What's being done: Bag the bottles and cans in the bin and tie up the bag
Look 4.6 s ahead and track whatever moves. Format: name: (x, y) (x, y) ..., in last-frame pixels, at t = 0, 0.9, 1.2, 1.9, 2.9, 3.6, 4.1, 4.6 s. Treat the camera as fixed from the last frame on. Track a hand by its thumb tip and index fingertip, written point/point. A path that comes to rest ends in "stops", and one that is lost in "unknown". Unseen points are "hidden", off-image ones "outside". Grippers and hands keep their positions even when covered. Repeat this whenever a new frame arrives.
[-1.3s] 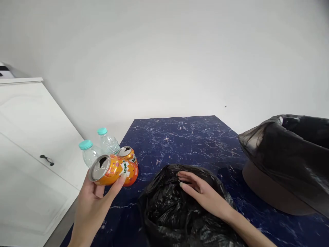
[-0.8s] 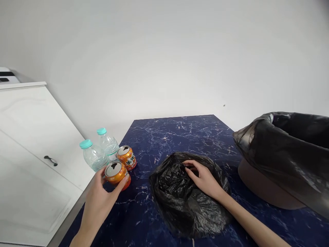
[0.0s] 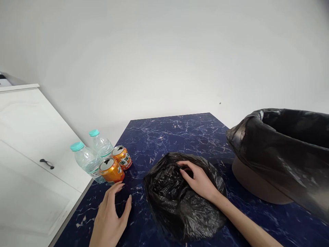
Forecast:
loose black plastic bag: (184, 197) (189, 195) (190, 189) (189, 176) (184, 193) (187, 188) (184, 185) (169, 187)
left hand: (130, 196)/(124, 184) (172, 193)/(184, 186) (179, 190)/(188, 180) (185, 177)/(186, 161) (184, 182)/(185, 182) (181, 198)/(179, 201) (157, 215)/(148, 227) (132, 194)/(134, 183)
right hand: (181, 169)/(177, 164) (197, 156)/(198, 157) (202, 150)/(198, 153) (209, 148)/(205, 148) (190, 173)/(186, 167) (192, 163)/(192, 158) (198, 157)/(199, 153) (205, 159)/(204, 154)

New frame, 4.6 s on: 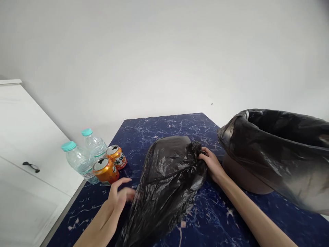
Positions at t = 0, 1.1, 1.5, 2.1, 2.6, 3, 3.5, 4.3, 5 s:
loose black plastic bag: (164, 185) (161, 184) (162, 189) (170, 189) (170, 187) (170, 184) (167, 178) (164, 168) (165, 162)
left hand: (127, 193)/(129, 182) (135, 141)/(129, 135) (153, 153)/(155, 143) (174, 207)/(169, 161) (177, 171)/(169, 149) (176, 170)/(177, 157) (161, 182)/(164, 163) (142, 175)/(161, 164) (150, 164)/(154, 169)
right hand: (198, 157)/(197, 152) (200, 151)/(202, 146) (190, 158)/(196, 158) (200, 156)/(203, 146) (181, 166)/(184, 153) (182, 166)/(185, 152) (181, 164)/(179, 156) (186, 155)/(186, 161) (186, 168)/(183, 153)

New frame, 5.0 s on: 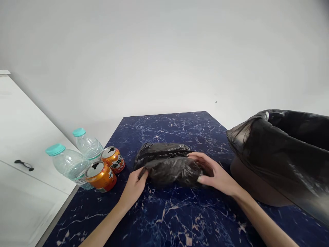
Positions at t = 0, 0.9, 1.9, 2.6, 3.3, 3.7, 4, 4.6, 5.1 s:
loose black plastic bag: (169, 167) (166, 158) (173, 169) (172, 166) (170, 176) (169, 179) (167, 178) (169, 178) (170, 180)
left hand: (151, 169)/(155, 173) (138, 159)/(140, 160) (148, 173)/(153, 170) (161, 177)/(160, 162) (165, 182)/(168, 173) (166, 190)/(166, 164) (161, 195)/(162, 165) (158, 181)/(153, 159) (161, 184)/(153, 162)
right hand: (193, 176)/(188, 157) (196, 160)/(201, 170) (199, 160)/(201, 158) (184, 170)/(182, 157) (184, 174)/(178, 161) (183, 181)/(176, 163) (185, 186)/(179, 162) (187, 184)/(180, 162) (179, 186)/(174, 180)

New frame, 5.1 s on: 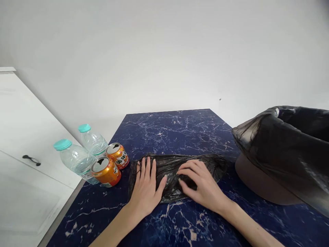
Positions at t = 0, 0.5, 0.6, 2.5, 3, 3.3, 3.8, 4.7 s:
loose black plastic bag: (173, 176) (180, 169) (181, 169) (180, 175) (186, 178) (181, 180) (183, 180) (189, 166)
left hand: (164, 179)/(156, 158) (163, 172)/(168, 161) (161, 169)/(167, 164) (170, 192)/(173, 188) (165, 171)/(154, 189) (161, 167)/(157, 176) (159, 169)/(158, 156) (166, 173)/(165, 158)
right hand: (182, 181)/(177, 176) (175, 194)/(174, 194) (176, 191)/(175, 192) (202, 186)/(186, 160) (195, 164)/(190, 159) (194, 166)/(194, 164) (199, 167)/(201, 160) (179, 175)/(181, 157)

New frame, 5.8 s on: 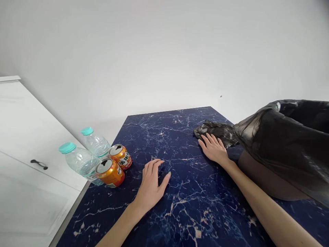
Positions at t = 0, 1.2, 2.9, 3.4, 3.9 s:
loose black plastic bag: (216, 133) (298, 119) stops
brown bin with black liner: (285, 151) (285, 151) hidden (197, 160) (190, 160)
left hand: (168, 174)/(165, 163) (171, 178)/(169, 166) (175, 182)/(170, 165) unknown
right hand: (200, 141)/(202, 136) (188, 169)/(185, 154) unknown

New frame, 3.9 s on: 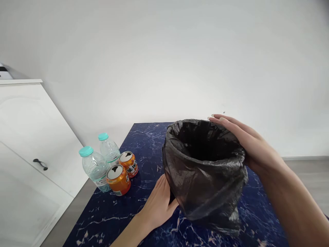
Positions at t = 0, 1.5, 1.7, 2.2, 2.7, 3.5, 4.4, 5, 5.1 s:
brown bin with black liner: (205, 172) (210, 164) stops
clear plastic bottle with teal cap: (96, 169) (82, 174) (48, 155) (271, 74) (196, 133) (216, 140) stops
clear plastic bottle with teal cap: (111, 152) (111, 152) (111, 152) (111, 152) (111, 152) (111, 152) hidden (206, 133) (206, 132)
left hand: (184, 197)/(183, 173) (87, 157)/(81, 152) (81, 152)/(44, 129) (240, 66)/(238, 66) (208, 123)/(201, 114) (124, 130)/(112, 121) (265, 61)/outside (223, 120)/(221, 101) (217, 115)/(212, 105)
right hand: (221, 119)/(213, 116) (226, 129)/(214, 117) (227, 126)/(214, 116) (246, 109)/(223, 109) (237, 110)/(220, 110) (229, 114)/(213, 121) (229, 114)/(214, 118) (231, 113)/(217, 113) (229, 115)/(217, 111)

